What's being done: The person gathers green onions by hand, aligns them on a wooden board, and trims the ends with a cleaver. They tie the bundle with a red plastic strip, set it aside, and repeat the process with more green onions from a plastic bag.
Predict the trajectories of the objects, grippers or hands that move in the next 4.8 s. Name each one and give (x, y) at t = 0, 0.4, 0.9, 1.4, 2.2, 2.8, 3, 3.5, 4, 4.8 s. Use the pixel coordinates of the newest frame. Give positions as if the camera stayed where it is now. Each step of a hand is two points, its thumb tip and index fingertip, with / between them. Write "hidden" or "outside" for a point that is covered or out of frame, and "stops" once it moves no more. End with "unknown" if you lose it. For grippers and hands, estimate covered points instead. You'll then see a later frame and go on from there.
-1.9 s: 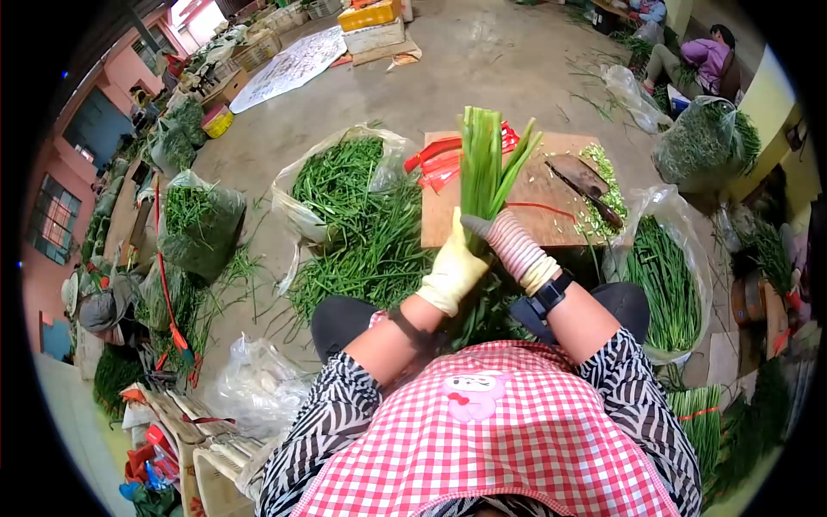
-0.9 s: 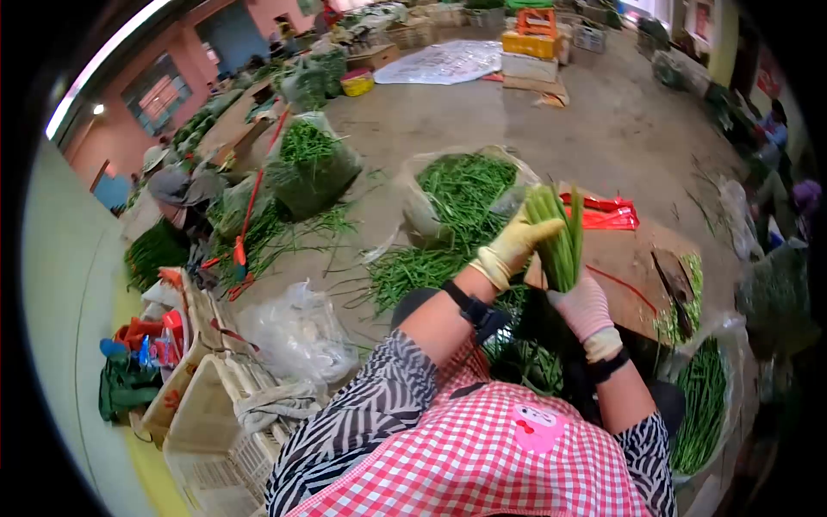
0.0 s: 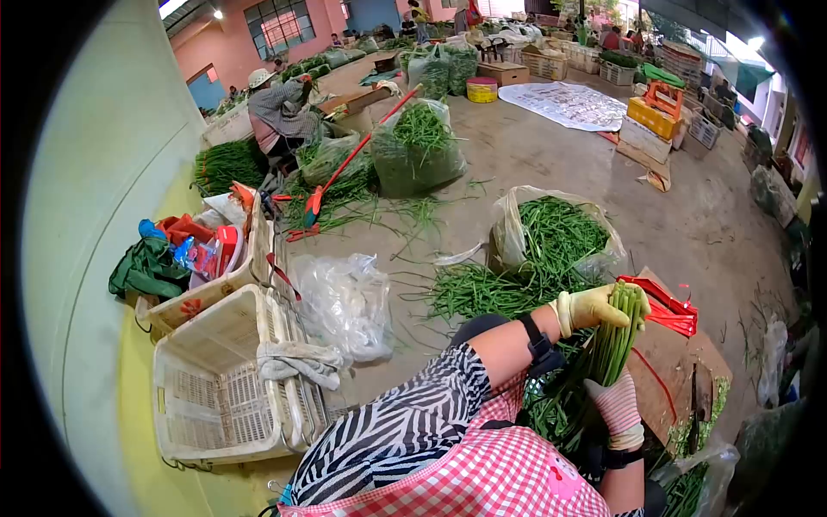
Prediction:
bunch of green onions: (607, 355) (608, 361) (601, 365) (535, 227) (599, 255) (606, 294) (599, 287) (608, 305) (637, 335) (644, 365)
left hand: (624, 328)/(650, 306) (634, 328)/(647, 312) (639, 306)/(647, 300) (506, 138)/(510, 131) (557, 113)/(568, 107) (616, 211)/(627, 191) (627, 230)/(636, 210) (653, 261)/(659, 247) (684, 284)/(687, 267) (672, 279)/(680, 269)
right hand: (584, 382)/(599, 357) (607, 382)/(619, 346) (691, 301)/(692, 273) (675, 386)/(676, 375) (638, 364)/(634, 356) (657, 412)/(648, 401) (689, 418)/(679, 415) (644, 447)/(635, 435) (649, 357)/(632, 360) (673, 394)/(665, 391)

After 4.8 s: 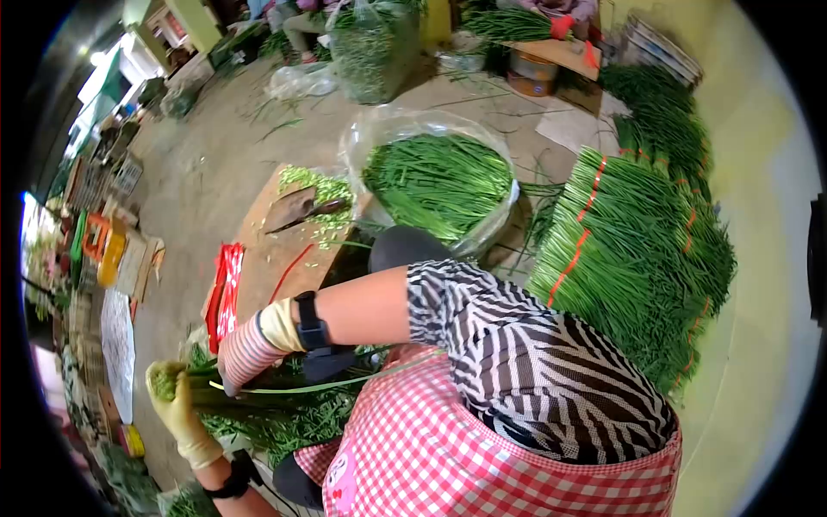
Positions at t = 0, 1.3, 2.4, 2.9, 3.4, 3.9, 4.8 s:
bunch of green onions: (246, 394) (272, 300) (309, 289) (306, 298) (308, 284) stops
left hand: (178, 376)/(169, 367) (190, 226)/(181, 209) (282, 299)/(268, 287) (275, 308)/(265, 290) (257, 340)/(248, 320) (271, 332)/(261, 312) (306, 233)/(305, 207)
right hand: (241, 397)/(249, 387) (229, 275)/(221, 265) (261, 281)/(272, 245) (264, 287)/(275, 259) (474, 170)/(474, 175) (429, 242)/(429, 223) (431, 211)/(439, 204)

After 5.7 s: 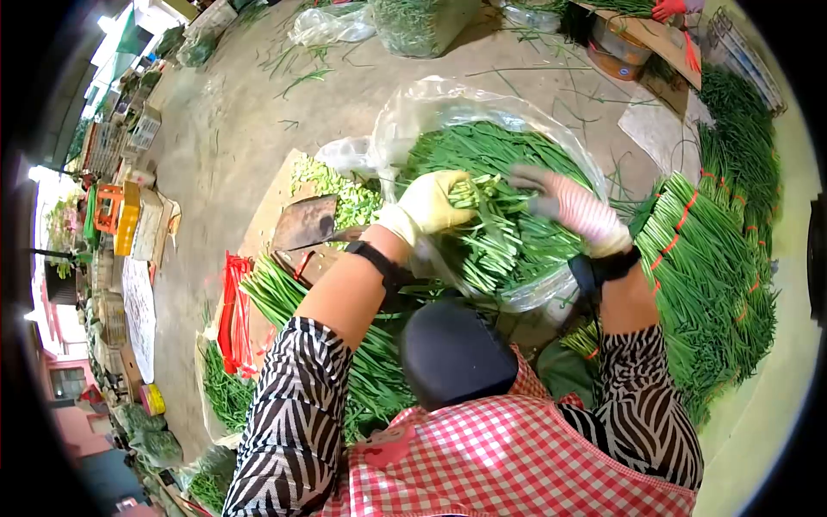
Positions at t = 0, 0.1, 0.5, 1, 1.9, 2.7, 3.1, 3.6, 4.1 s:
bunch of green onions: (485, 207) (477, 202) (465, 196) (345, 148) (265, 382) (379, 373) (324, 413) (274, 418) (280, 408)
left hand: (472, 215)/(476, 183) (473, 213)/(475, 184) (470, 200)/(474, 179) (324, 96)/(325, 75) (234, 407)/(241, 383) (359, 353)/(389, 350) (294, 399)/(306, 386) (283, 428)/(289, 407) (318, 431)/(313, 409)
right hand: (521, 206)/(507, 172) (513, 230)/(506, 184) (484, 233)/(489, 237) (495, 280)/(478, 256) (273, 396)/(267, 377) (361, 371)/(371, 367) (319, 414)/(309, 400) (250, 418)/(252, 405) (212, 377)/(207, 348)

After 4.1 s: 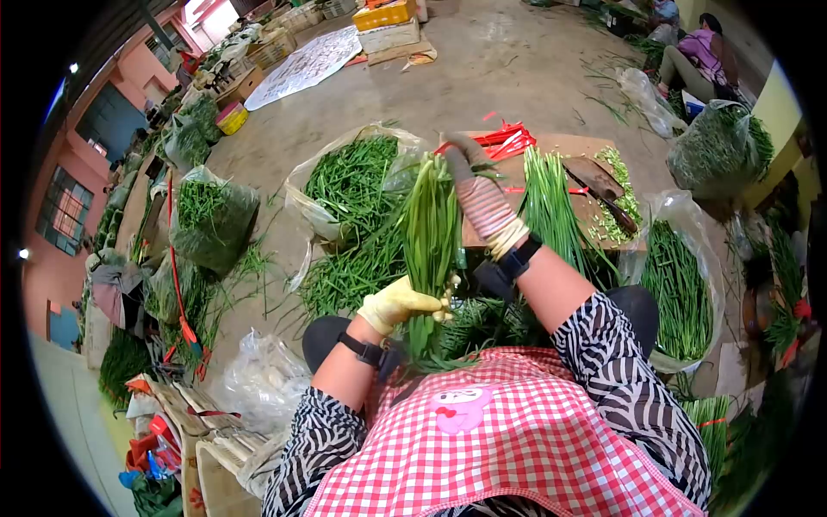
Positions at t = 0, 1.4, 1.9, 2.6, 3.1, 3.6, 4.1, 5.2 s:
bunch of green onions: (430, 252) (409, 248) (419, 257) (428, 253) (432, 252) (439, 253) (443, 248) (435, 253)
left hand: (443, 306)/(456, 285) (418, 287)/(431, 281) (428, 293)/(439, 284) (432, 294)/(443, 285) (441, 285)/(447, 266) (448, 286)/(452, 264) (447, 281)/(448, 257) (444, 290)/(447, 289)
right hand: (442, 158)/(450, 140) (499, 163)/(494, 170) (486, 167)/(483, 182) (500, 147)/(502, 138) (468, 203)/(474, 182) (470, 195)/(473, 193) (461, 213)/(472, 198) (469, 200)/(473, 199)

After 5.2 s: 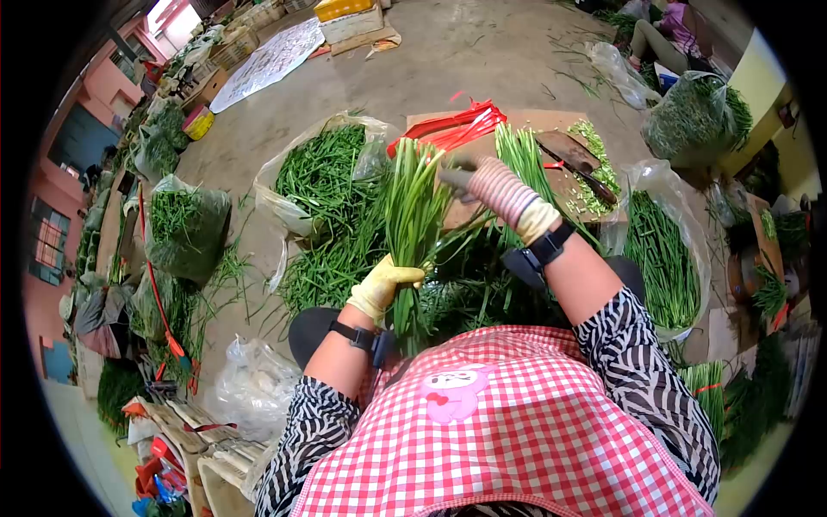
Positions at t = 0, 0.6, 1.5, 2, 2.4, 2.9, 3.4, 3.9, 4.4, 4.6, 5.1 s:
bunch of green onions: (411, 235) (379, 219) (421, 227) (401, 232) (409, 230) (410, 234) (405, 232) stops
left hand: (424, 272)/(426, 271) (401, 245)/(407, 239) (432, 273)/(445, 259) (414, 272)/(424, 259) (411, 275)/(425, 262) (417, 271)/(431, 261) (413, 268)/(424, 258) (408, 268)/(422, 257) (409, 273)/(422, 261) stops
right hand: (441, 178)/(446, 177) (465, 244)/(465, 226) (424, 195)/(414, 195) (477, 190)/(473, 169) (451, 176)/(449, 164) (471, 158)/(471, 150) (462, 172)/(462, 160) (509, 124)/(499, 125) (494, 137)/(493, 144) (464, 204)/(471, 190) (499, 162)/(511, 164)

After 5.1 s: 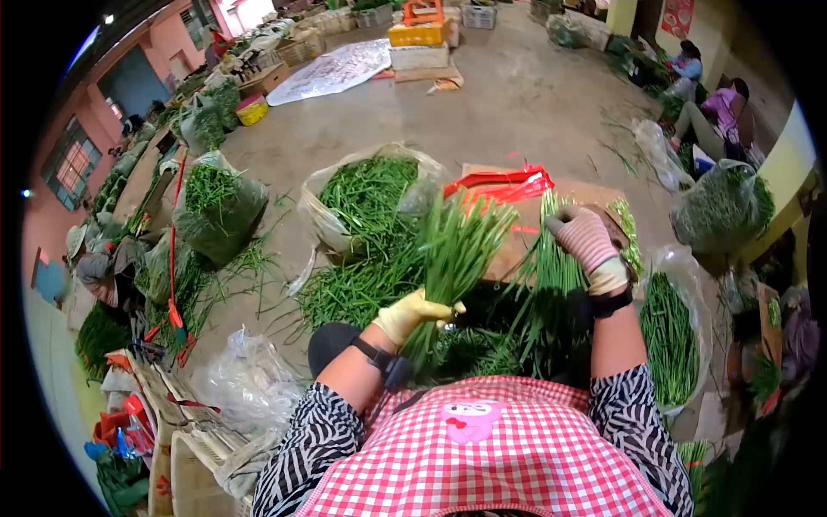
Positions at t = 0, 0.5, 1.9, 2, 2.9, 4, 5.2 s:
left hand: (451, 314)/(462, 301) (454, 319)/(467, 304) (462, 305)/(465, 288) (464, 303)/(465, 286) (470, 309)/(473, 292) (462, 312)/(468, 299) (460, 309)/(467, 290)
right hand: (548, 230)/(557, 233) (504, 235)/(508, 213) (504, 256)/(511, 235) (496, 237)/(510, 222) (491, 222)/(498, 216) (513, 212)/(523, 192) (605, 197)/(597, 180)

